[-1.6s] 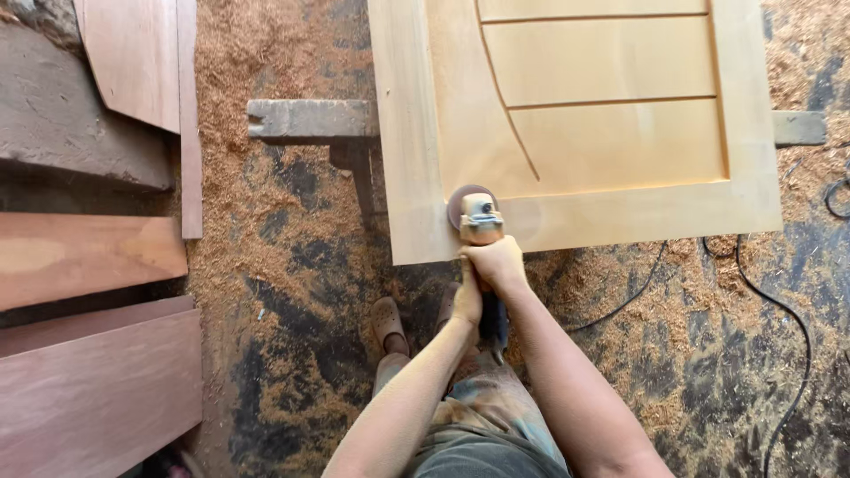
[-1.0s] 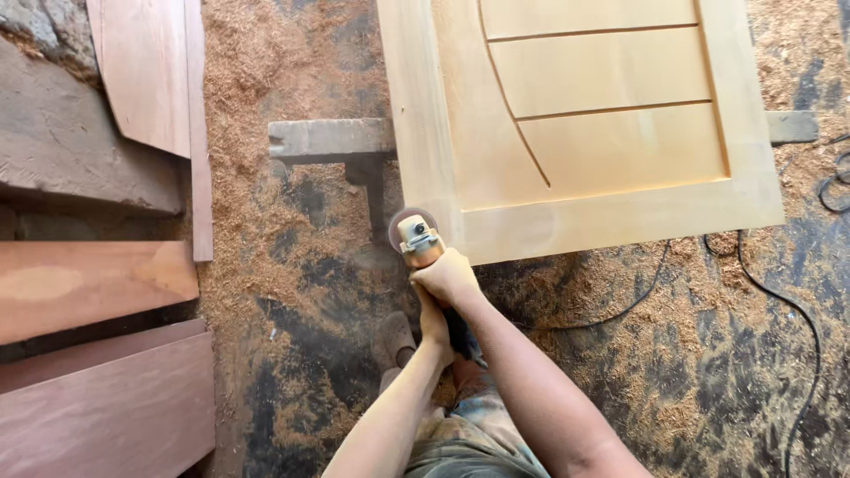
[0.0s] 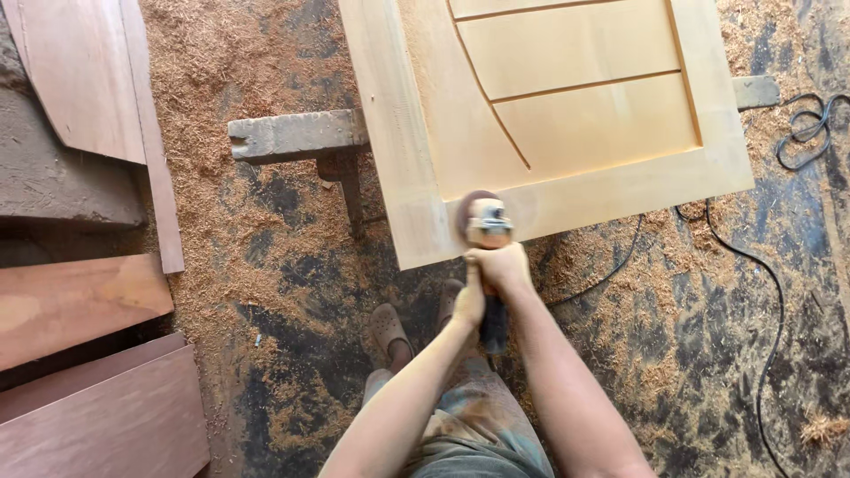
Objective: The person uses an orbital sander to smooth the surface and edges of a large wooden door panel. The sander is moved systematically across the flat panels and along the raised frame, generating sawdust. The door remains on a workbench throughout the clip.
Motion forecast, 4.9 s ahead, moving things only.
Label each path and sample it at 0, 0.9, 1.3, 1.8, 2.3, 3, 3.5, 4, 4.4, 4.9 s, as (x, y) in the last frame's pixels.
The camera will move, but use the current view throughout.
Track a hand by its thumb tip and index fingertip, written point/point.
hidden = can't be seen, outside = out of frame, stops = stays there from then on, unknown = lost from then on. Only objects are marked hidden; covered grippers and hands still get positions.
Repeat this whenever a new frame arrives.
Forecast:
orange and black corded disc sander: (490, 255) (592, 314) (543, 359) (449, 407) (371, 366) (370, 330) (382, 311) (399, 312) (407, 309) (441, 297)
left hand: (466, 263)/(495, 288) (567, 354)/(568, 361) (481, 381)/(477, 384) (234, 334)/(261, 324) (226, 316)/(206, 318) (349, 367)/(345, 368) (370, 344)/(367, 342) (398, 337)/(394, 336) (401, 336)/(395, 339) (436, 322)/(427, 329)
right hand: (468, 256)/(477, 261) (584, 298)/(576, 296) (552, 344)/(554, 341) (463, 401)/(470, 388) (384, 358)/(386, 345) (404, 312)/(388, 309) (417, 296)/(398, 296) (433, 295)/(413, 294) (441, 294)/(417, 293) (478, 281)/(456, 279)

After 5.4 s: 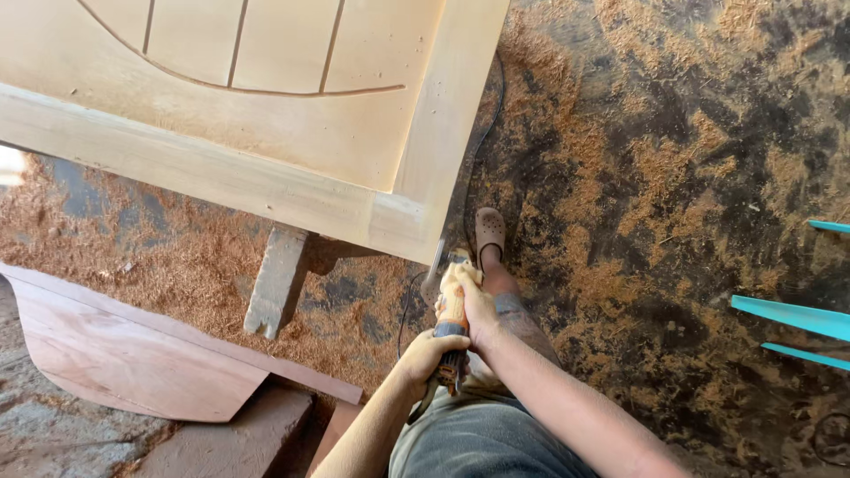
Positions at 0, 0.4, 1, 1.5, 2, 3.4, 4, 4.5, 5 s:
orange and black corded disc sander: (452, 311) (465, 270) (497, 168) (530, 51) (508, 124) outside outside outside outside
left hand: (466, 341)/(468, 346) (477, 297)/(482, 306) (512, 182)/(513, 192) (549, 55)/(551, 73) (528, 133)/(530, 147) outside outside outside outside
right hand: (460, 270)/(451, 286) (470, 231)/(459, 248) (497, 130)/(488, 154) (534, 14)/(520, 45) (508, 93)/(497, 118) outside outside outside outside

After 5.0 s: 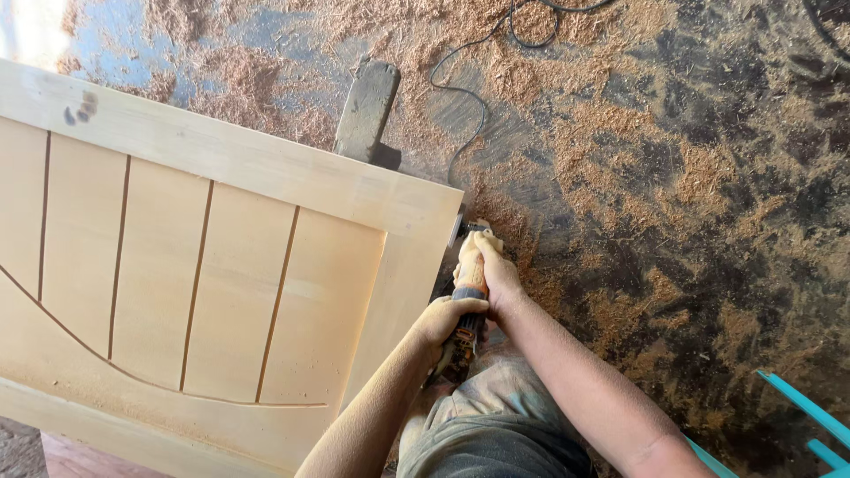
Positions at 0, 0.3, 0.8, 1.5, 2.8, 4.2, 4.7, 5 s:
orange and black corded disc sander: (470, 276) (481, 246) (480, 258) (477, 261) (452, 327) (422, 413) outside outside
left hand: (485, 306)/(489, 318) (497, 275)/(497, 280) (494, 279)/(498, 291) (487, 292)/(489, 301) (464, 358)/(470, 367) (427, 448)/(432, 452) outside outside
right hand: (479, 234)/(469, 253) (489, 203)/(481, 225) (485, 210)/(476, 225) (486, 219)/(473, 240) (460, 281)/(451, 297) (431, 366)/(424, 376) (408, 434)/(404, 439) outside

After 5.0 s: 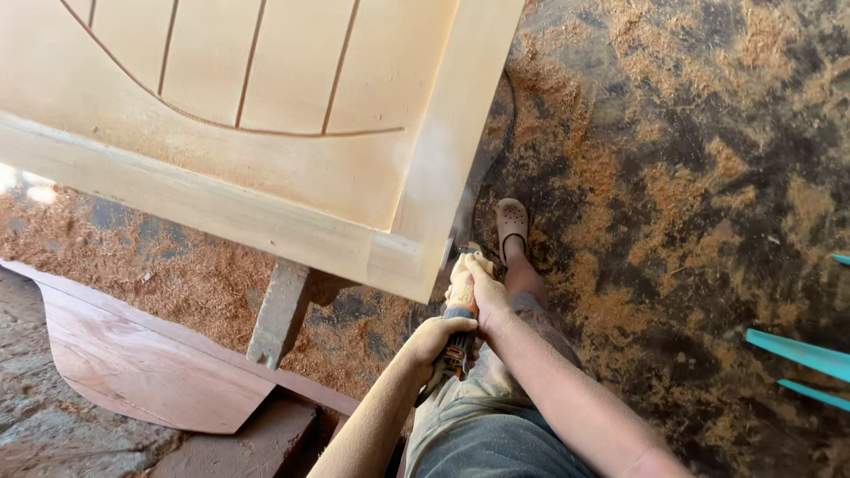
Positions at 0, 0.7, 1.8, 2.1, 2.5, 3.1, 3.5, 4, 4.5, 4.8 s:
orange and black corded disc sander: (461, 300) (459, 308) (559, 233) (527, 260) (493, 301) (502, 216) (560, 71) outside outside (572, 61)
left hand: (474, 324)/(478, 336) (470, 330)/(475, 345) (596, 287)/(557, 266) (585, 295)/(547, 280) (553, 293)/(526, 293) (570, 225)/(535, 221) (625, 88)/(585, 88) outside outside/(680, 6) (653, 90)/(622, 99)
right hand: (469, 256)/(458, 276) (468, 264)/(458, 283) (553, 221)/(540, 228) (523, 278)/(517, 269) (497, 332)/(487, 311) (508, 242)/(504, 224) (560, 95)/(555, 83) outside outside (552, 68)/(543, 70)

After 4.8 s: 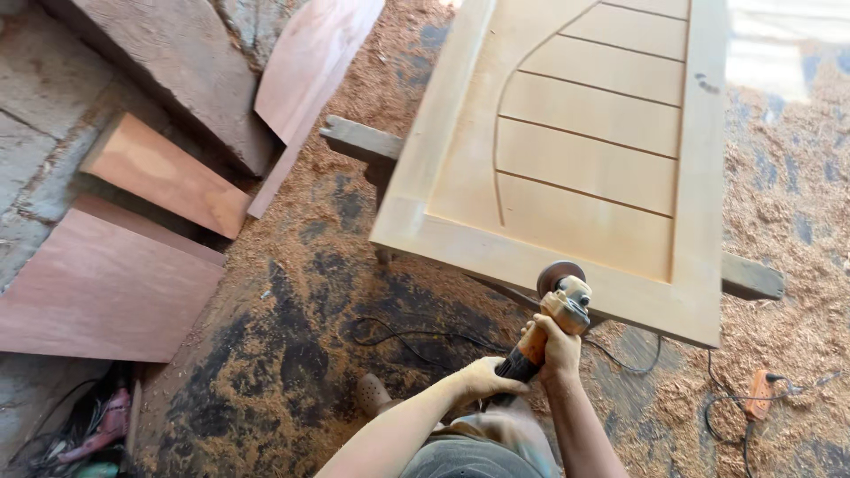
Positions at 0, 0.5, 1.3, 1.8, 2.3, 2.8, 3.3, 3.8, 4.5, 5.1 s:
orange and black corded disc sander: (545, 332) (448, 266) (373, 134) (339, 104) (360, 147) (386, 160) (436, 79) (438, 61) (390, 162) (375, 205)
left hand: (525, 392)/(520, 380) (380, 339)/(389, 317) (286, 145)/(285, 146) (285, 99)/(287, 108) (353, 137)/(336, 159) (383, 149)/(359, 167) (429, 69)/(410, 92) (426, 55)/(413, 84) (385, 152)/(359, 172) (376, 192)/(351, 210)
right hand: (538, 316)/(538, 314) (452, 249)/(460, 246) (379, 120)/(388, 126) (350, 90)/(363, 103) (369, 130)/(376, 140) (395, 144)/(395, 152) (440, 58)/(439, 68) (437, 33)/(438, 51) (394, 139)/(396, 151) (387, 187)/(388, 195)

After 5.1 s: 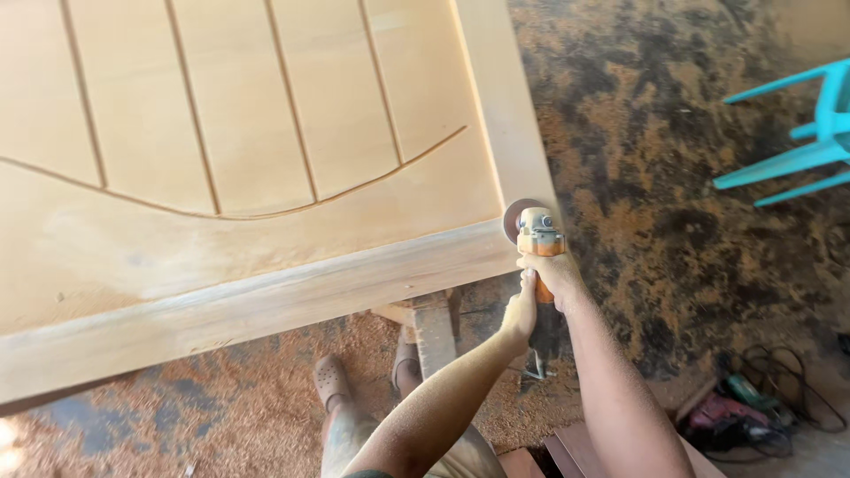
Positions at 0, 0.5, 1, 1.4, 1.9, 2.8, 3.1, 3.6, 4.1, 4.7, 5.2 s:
orange and black corded disc sander: (539, 263) (459, 276) (338, 292) (222, 327) (249, 350) (574, 286) (537, 282) (460, 299) (334, 322) (404, 322) (528, 298)
left hand: (524, 273)/(539, 297) (443, 287)/(476, 305) (324, 308)/(371, 315) (212, 345)/(266, 336) (246, 375)/(289, 354) (559, 291)/(577, 320) (522, 292)/(542, 318) (444, 310)/(472, 329) (322, 341)/(359, 344) (397, 342)/(431, 336) (511, 310)/(543, 339)
right hand: (518, 261)/(521, 257) (436, 280)/(441, 273) (315, 301)/(321, 294) (183, 347)/(200, 333) (219, 371)/(253, 344) (552, 280)/(554, 273) (515, 281)/(519, 276) (436, 302)/(441, 296) (307, 342)/(319, 327) (388, 340)/(397, 327) (507, 305)/(512, 298)

